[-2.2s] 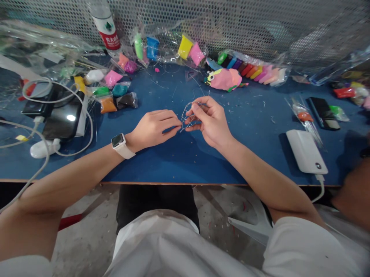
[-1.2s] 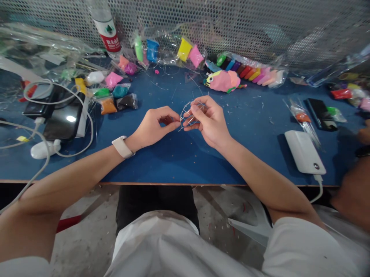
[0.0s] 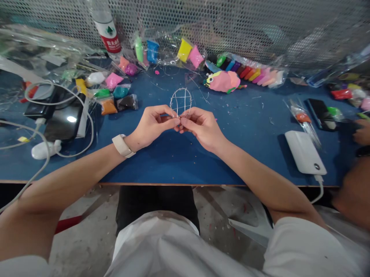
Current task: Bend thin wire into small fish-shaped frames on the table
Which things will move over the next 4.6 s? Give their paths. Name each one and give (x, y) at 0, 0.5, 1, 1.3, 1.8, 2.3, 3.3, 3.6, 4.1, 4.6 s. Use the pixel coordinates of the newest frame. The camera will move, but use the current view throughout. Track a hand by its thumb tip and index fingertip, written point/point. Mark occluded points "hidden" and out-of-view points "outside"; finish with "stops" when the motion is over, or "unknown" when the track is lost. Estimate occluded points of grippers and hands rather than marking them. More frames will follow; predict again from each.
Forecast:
thin silver wire fish frame: (181, 102) (179, 105) (178, 108) (179, 108) (178, 110) (171, 105) (172, 107) (172, 108) (172, 109) (168, 108)
left hand: (185, 121)/(176, 121) (185, 118)/(174, 119) (181, 111)/(172, 114) (180, 112)/(173, 116) (180, 112)/(171, 118) (177, 109)/(169, 114) (177, 115)/(172, 116) (176, 113)/(173, 117) (172, 115)/(170, 112) (172, 115)/(168, 108)
right hand: (178, 118)/(181, 119) (175, 120)/(181, 120) (174, 120)/(178, 124) (176, 119)/(183, 125) (177, 117)/(184, 124) (172, 113)/(182, 116) (171, 107)/(178, 101) (171, 110)/(172, 104) (169, 111)/(175, 108) (169, 111)/(172, 109)

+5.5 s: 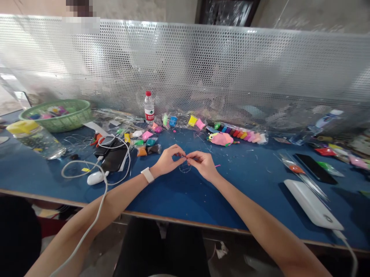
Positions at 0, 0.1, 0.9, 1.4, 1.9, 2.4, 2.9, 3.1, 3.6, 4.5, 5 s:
left hand: (186, 158)/(186, 159) (186, 158)/(185, 159) (185, 160)/(184, 160) (185, 160)/(184, 160) (185, 159)/(184, 160) (185, 157)/(184, 158) (183, 155)/(185, 156) (183, 156)/(185, 159) (183, 157)/(186, 151) (182, 157)/(186, 155) (182, 157)/(184, 158)

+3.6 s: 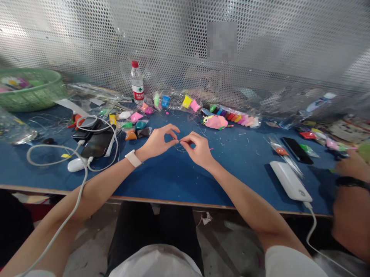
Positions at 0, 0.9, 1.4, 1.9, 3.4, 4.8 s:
left hand: (176, 140)/(179, 134) (175, 140)/(179, 139) (175, 140)/(177, 141) (179, 139)/(177, 127) (178, 139)/(177, 135) (176, 140)/(179, 139)
right hand: (180, 141)/(180, 144) (181, 142)/(181, 145) (181, 142)/(180, 146) (183, 136)/(183, 138) (180, 138)/(182, 140) (179, 138)/(179, 137)

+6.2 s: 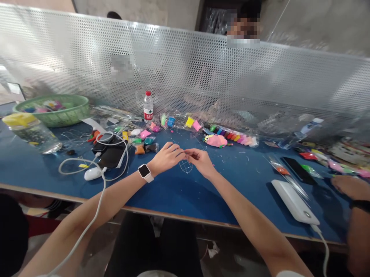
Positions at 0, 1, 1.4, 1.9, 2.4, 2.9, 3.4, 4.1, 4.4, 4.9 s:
right hand: (183, 157)/(182, 154) (182, 157)/(188, 154) (183, 155)/(191, 152) (184, 155)/(191, 155) (183, 156)/(190, 156) (182, 157)/(191, 153) (182, 156)/(190, 156) (185, 158)/(188, 161) (185, 159)/(188, 162) (184, 157)/(189, 158)

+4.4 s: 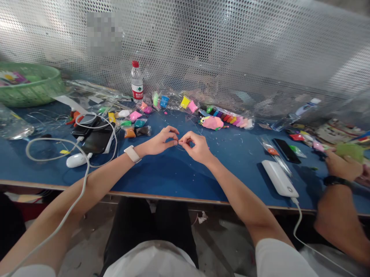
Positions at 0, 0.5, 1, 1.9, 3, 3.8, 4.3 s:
thin silver wire fish frame: (181, 145) (182, 145) (182, 144) (180, 144) (178, 139) (178, 142) (178, 137)
left hand: (177, 142)/(176, 145) (174, 141)/(175, 145) (174, 139)/(175, 143) (173, 139)/(175, 142) (173, 135)/(173, 136) (179, 137)/(175, 140) (175, 133)/(173, 136)
right hand: (180, 142)/(183, 145) (178, 140)/(184, 141) (179, 139)/(184, 141) (180, 141)/(183, 144) (178, 138)/(180, 139) (176, 139)/(177, 140) (180, 135)/(181, 137)

